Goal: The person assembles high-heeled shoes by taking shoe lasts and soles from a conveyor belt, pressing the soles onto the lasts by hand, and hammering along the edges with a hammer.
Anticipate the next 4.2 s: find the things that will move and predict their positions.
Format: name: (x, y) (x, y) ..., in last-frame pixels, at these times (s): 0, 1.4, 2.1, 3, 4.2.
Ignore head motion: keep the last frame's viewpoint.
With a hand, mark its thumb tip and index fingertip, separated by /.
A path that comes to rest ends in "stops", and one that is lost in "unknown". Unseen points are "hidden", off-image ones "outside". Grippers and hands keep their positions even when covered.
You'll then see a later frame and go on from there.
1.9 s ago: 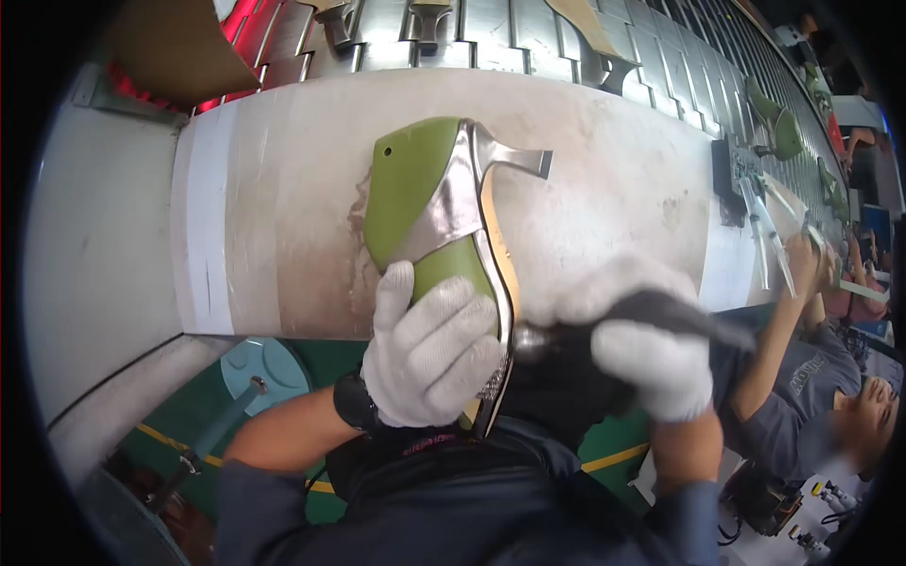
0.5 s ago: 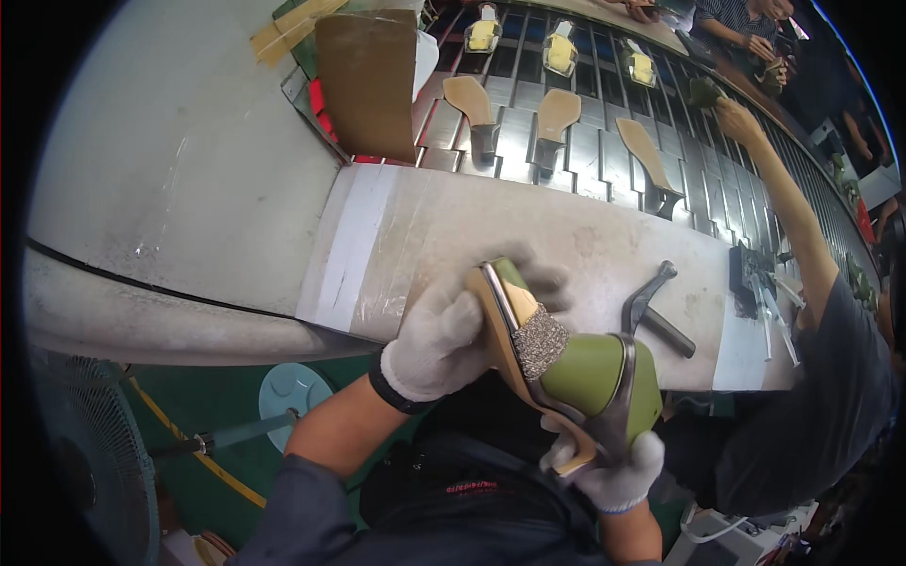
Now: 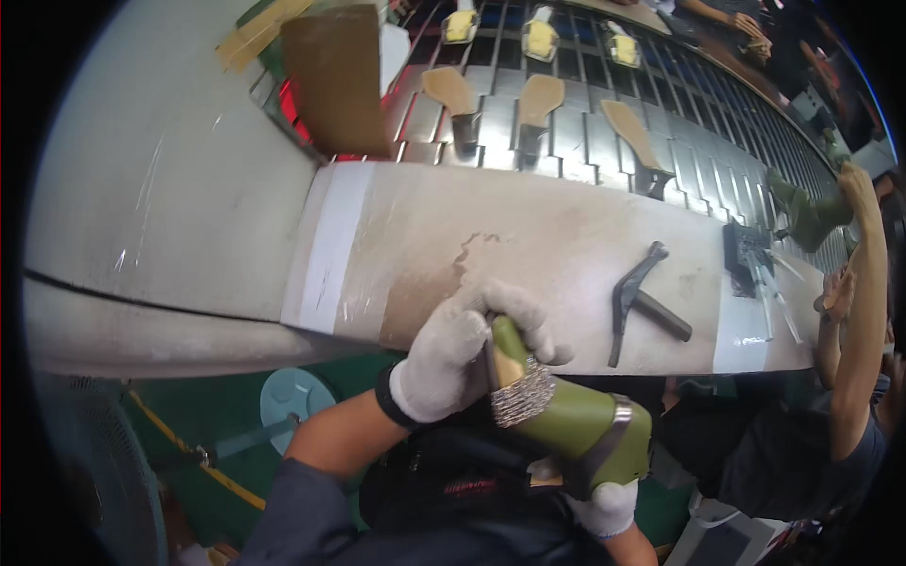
green last with assembled high-heeled sandal: (566, 413) (714, 153) stops
green last with silver sandal upper: (623, 47) (623, 47) (631, 46) (465, 202) (454, 253)
tan sole with heel: (636, 143) (669, 162) (665, 217) (584, 231) (562, 240)
left hand: (467, 308)/(527, 320) (589, 345)/(620, 303) (640, 71)/(600, 38) (441, 289)/(397, 201) (413, 320)/(377, 268)
right hand: (601, 490)/(573, 411) (689, 191)/(678, 176) (676, 281)/(645, 248) (563, 288)/(561, 268) (566, 297)/(586, 279)

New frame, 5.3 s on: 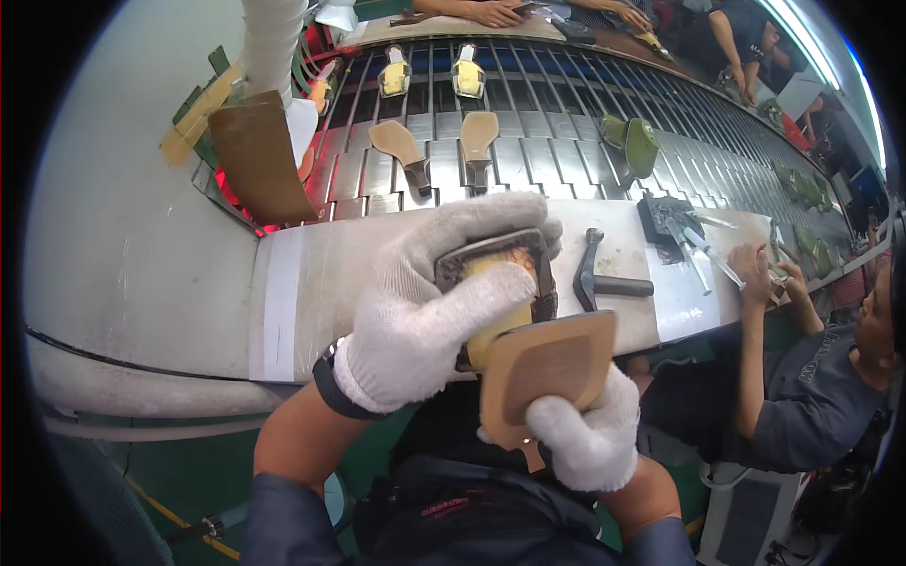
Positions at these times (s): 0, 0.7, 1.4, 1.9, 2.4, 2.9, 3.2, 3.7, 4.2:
green last with silver sandal upper: (498, 294) (447, 270) (466, 262) (484, 282) (482, 263) (294, 211) (233, 190) (291, 234) (370, 273)
tan sole with heel: (545, 375) (506, 353) (527, 348) (559, 287) (558, 265) (436, 353) (381, 370) (366, 342) (414, 344)
left hand: (509, 267)/(522, 200) (533, 426)/(535, 242) (449, 292)/(545, 233) (509, 156)/(565, 160) (522, 219)/(547, 143) (365, 286)/(425, 251) (340, 295)/(342, 273) (322, 319)/(324, 290) (397, 345)/(397, 309)
right hand: (534, 386)/(512, 356) (510, 372)/(483, 356) (537, 354)/(502, 337) (574, 250)/(537, 252) (568, 233)/(539, 238) (471, 373)/(480, 371) (404, 400)/(420, 392) (404, 348)/(428, 341) (453, 350)/(453, 336)

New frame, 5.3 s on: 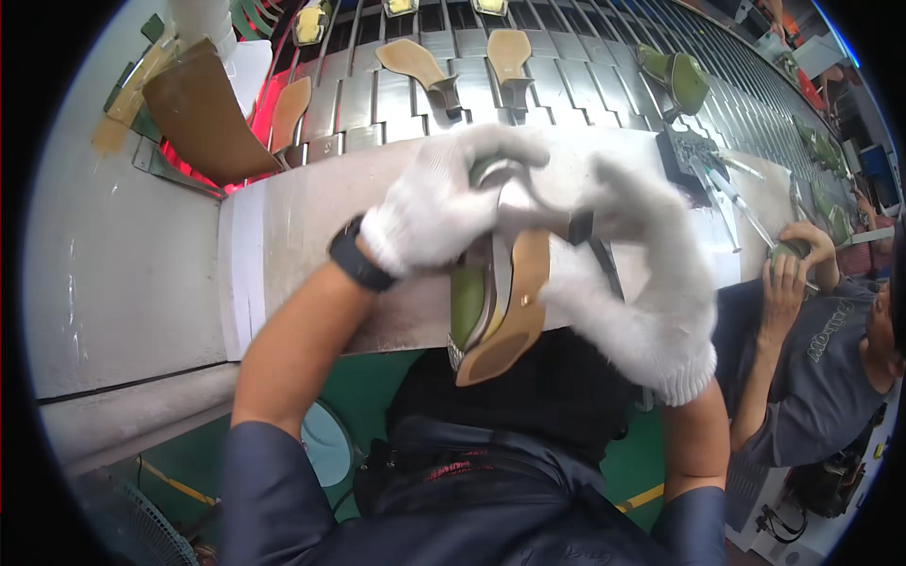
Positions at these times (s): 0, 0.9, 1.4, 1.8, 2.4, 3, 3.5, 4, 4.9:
green last with silver sandal upper: (478, 269) (430, 277) (414, 289) (452, 293) (460, 296) (455, 296) (430, 266) (424, 276) (455, 247)
tan sole with heel: (518, 290) (457, 309) (447, 304) (492, 310) (502, 309) (497, 309) (441, 245) (435, 314) (471, 293)
left hand: (525, 194)/(532, 159) (410, 158)/(498, 192) (432, 147)/(464, 166) (498, 143)/(514, 167) (506, 175)/(524, 162) (506, 185)/(507, 146) (405, 265)/(369, 195) (438, 343)/(404, 274) (465, 356)/(424, 265)
right hand: (570, 278)/(596, 176) (473, 285)/(456, 239) (457, 211)/(459, 170) (493, 206)/(516, 190) (498, 236)/(528, 204) (485, 272)/(514, 223) (456, 260)/(466, 197) (445, 325)/(440, 236) (528, 236)/(536, 163)

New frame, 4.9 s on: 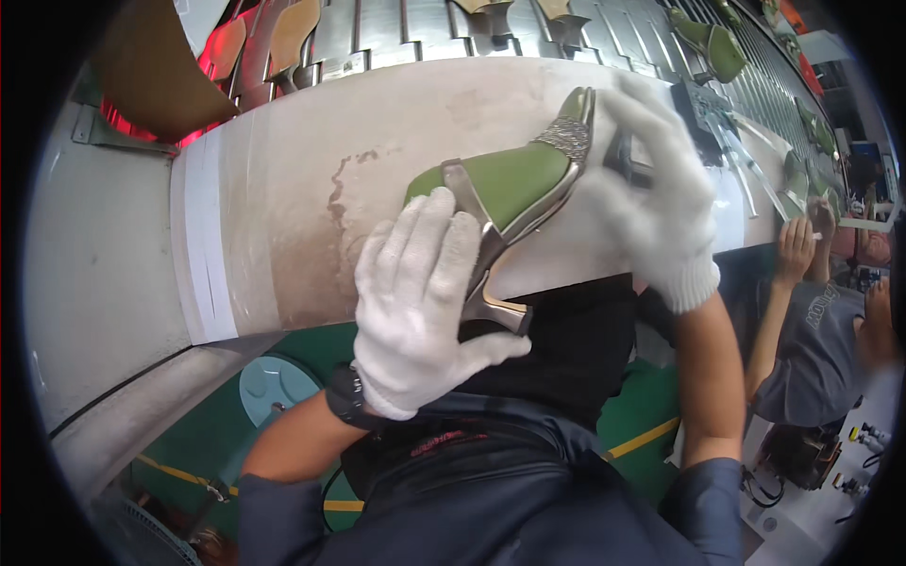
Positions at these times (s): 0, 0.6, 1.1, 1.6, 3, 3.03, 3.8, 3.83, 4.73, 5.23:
black cobbler's hammer: (633, 163) (675, 245) (668, 207) (642, 217) (666, 106) (665, 116) (642, 249) (646, 237) (640, 197) (627, 100)
green last with silver sandal upper: (503, 191) (527, 186) (536, 185) (516, 189) (537, 183) (535, 186) (492, 196) (493, 194) (494, 199) (497, 192)
tan sole with heel: (521, 243) (554, 192) (559, 178) (548, 178) (561, 176) (558, 179) (525, 195) (527, 194) (527, 163) (519, 187)
left hand: (505, 314)/(475, 211) (523, 227)/(551, 108) (521, 241)/(565, 125) (516, 237)/(539, 113) (533, 233)/(558, 116) (532, 231)/(557, 117) (493, 234)/(529, 131) (494, 235)/(529, 132) (497, 244)/(516, 124) (483, 252)/(511, 120)
right hand: (584, 183)/(601, 107) (636, 225)/(626, 181) (627, 226)/(615, 177) (602, 211)/(580, 180) (632, 168)/(621, 105) (627, 162)/(620, 107) (606, 251)/(605, 189) (608, 241)/(603, 184) (575, 235)/(553, 165) (592, 96)/(564, 93)

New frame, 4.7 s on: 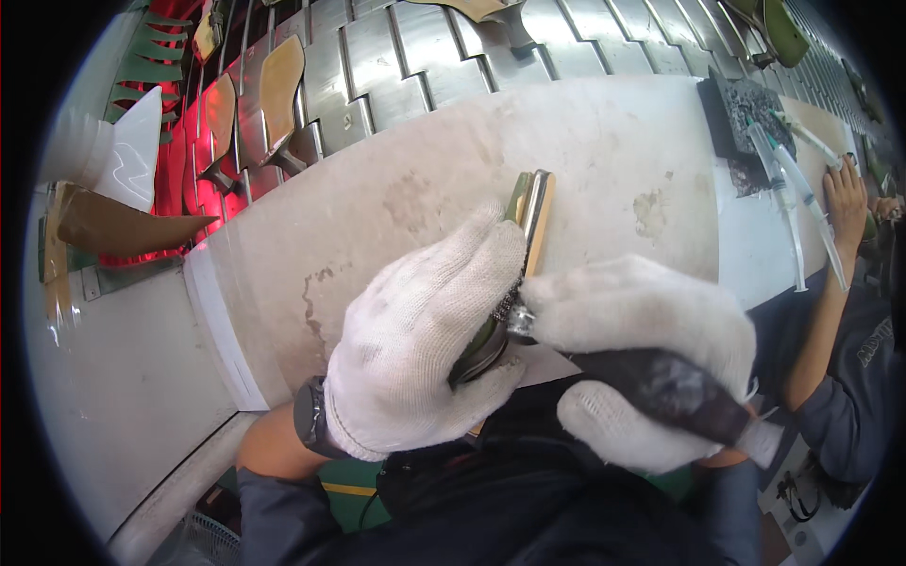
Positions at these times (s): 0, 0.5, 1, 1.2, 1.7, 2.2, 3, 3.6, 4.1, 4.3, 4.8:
black cobbler's hammer: (651, 379) (663, 168) (616, 418) (570, 448) (510, 471) (489, 482) (612, 425) (639, 250) outside outside outside
green last with silver sandal upper: (491, 318) (495, 308) (488, 322) (484, 323) (461, 328) (463, 325) (487, 301) (286, 364) (459, 531) (493, 540) (361, 455)
tan sole with heel: (532, 262) (521, 299) (510, 321) (498, 322) (477, 358) (472, 367) (505, 317) (328, 326) (512, 540) (532, 547) (437, 506)
left hand: (507, 352)/(505, 226) (492, 359)/(496, 224) (507, 355)/(494, 228) (503, 358)/(489, 229) (460, 399)/(415, 292) (462, 406)/(416, 293) (489, 342)/(462, 209) (413, 421)/(259, 204) (569, 520)/outside (567, 513)/outside (496, 522)/(437, 513)
right hand: (569, 400)/(548, 302) (608, 170)/(574, 149) (535, 415)/(526, 341) (509, 421)/(504, 377) (462, 442)/(466, 410) (455, 460)/(441, 431) (567, 399)/(569, 362) (613, 193)/(591, 180) outside unknown

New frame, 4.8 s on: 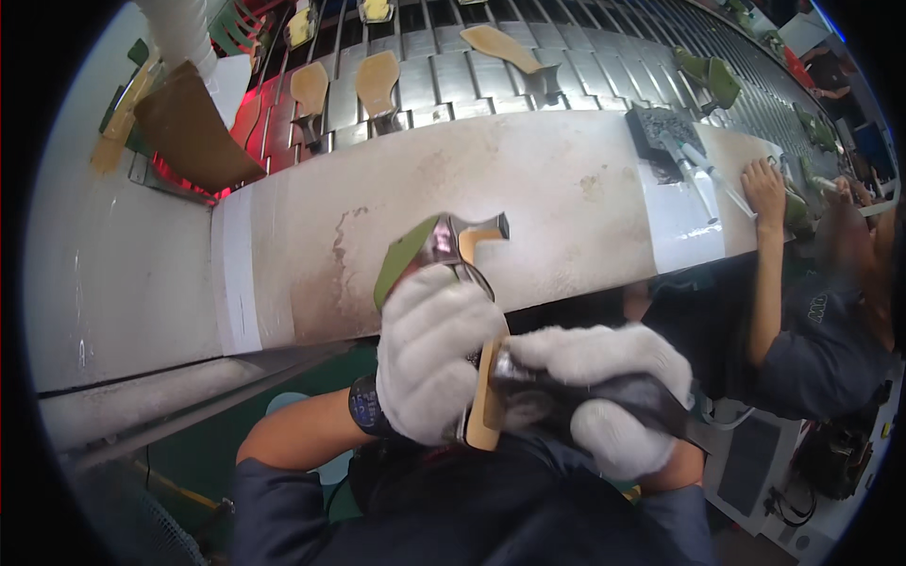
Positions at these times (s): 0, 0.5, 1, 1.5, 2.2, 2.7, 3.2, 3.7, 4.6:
black cobbler's hammer: (595, 396) (551, 356) (554, 411) (564, 334) (541, 232) (526, 233) (546, 207) (549, 367) (524, 227)
green last with silver sandal upper: (432, 283) (432, 275) (435, 270) (435, 268) (438, 274) (451, 284) (436, 268) (432, 269) (449, 279)
tan sole with heel: (488, 347) (481, 289) (487, 275) (483, 276) (485, 271) (500, 270) (481, 269) (482, 276) (498, 274)
left hand: (534, 387)/(501, 321) (486, 343)/(459, 318) (481, 332)/(475, 316) (491, 336)/(470, 319) (491, 349)/(473, 344) (501, 357)/(490, 350) (494, 337)/(473, 326) (478, 339)/(468, 333) (497, 353)/(486, 353)
right hand: (586, 412)/(575, 353) (552, 360)/(539, 332) (505, 430)/(493, 388) (570, 329)/(542, 312) (506, 245)/(510, 247) (501, 251)/(505, 228) (496, 233)/(492, 226) (517, 401)/(516, 341) (484, 240)/(497, 234)

